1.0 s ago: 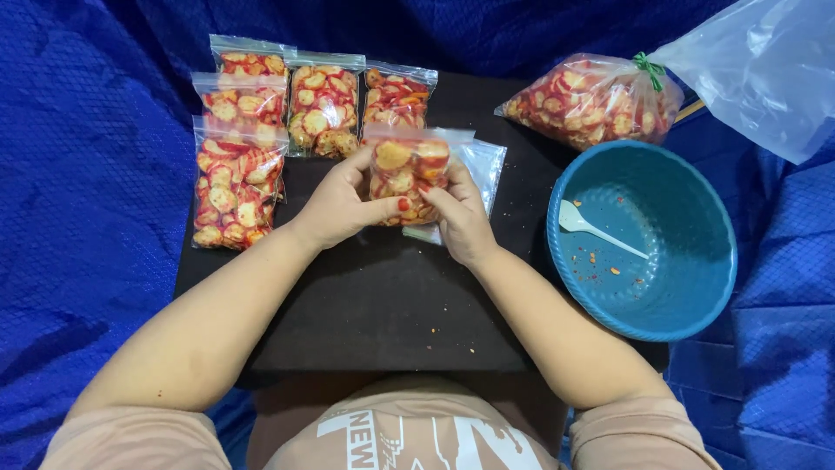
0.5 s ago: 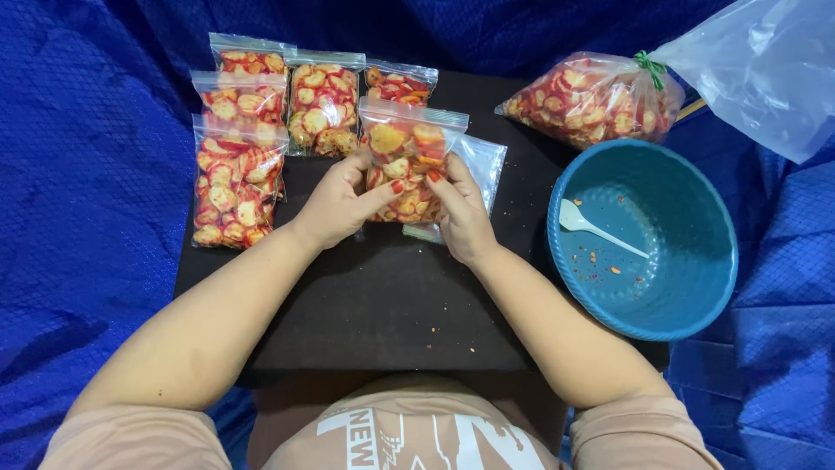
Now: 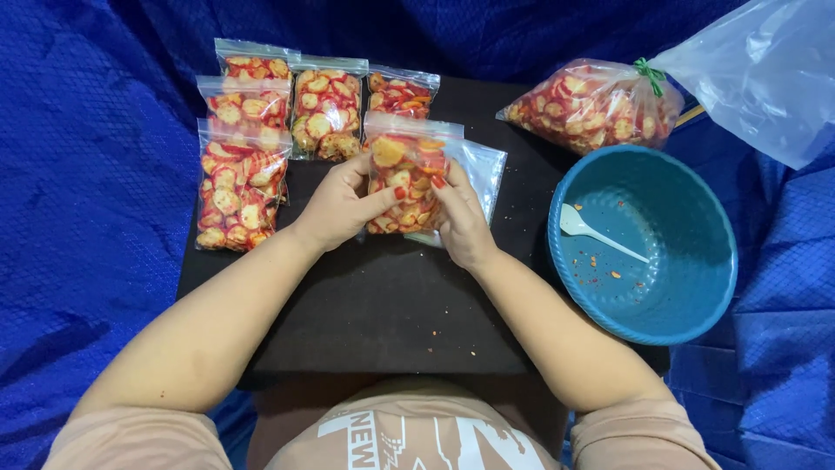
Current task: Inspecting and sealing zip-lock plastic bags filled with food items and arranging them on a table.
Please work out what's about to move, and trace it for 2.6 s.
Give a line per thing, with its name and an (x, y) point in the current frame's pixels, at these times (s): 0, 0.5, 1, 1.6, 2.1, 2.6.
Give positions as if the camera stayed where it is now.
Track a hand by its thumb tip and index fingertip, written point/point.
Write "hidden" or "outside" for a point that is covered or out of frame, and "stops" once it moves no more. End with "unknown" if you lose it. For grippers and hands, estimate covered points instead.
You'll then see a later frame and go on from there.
zip-lock bag of red and yellow chips: (407, 178) (406, 178) (404, 172) (407, 141) (394, 173) (391, 171)
left hand: (407, 192)/(408, 161) (408, 188)/(411, 155) (396, 168)/(408, 161) (407, 189)/(396, 132) (385, 162)/(386, 145) (385, 167)/(382, 150)
right hand: (440, 174)/(426, 156) (440, 171)/(424, 160) (431, 180)/(430, 153) (423, 185)/(430, 150) (408, 198)/(412, 175) (407, 201)/(408, 173)

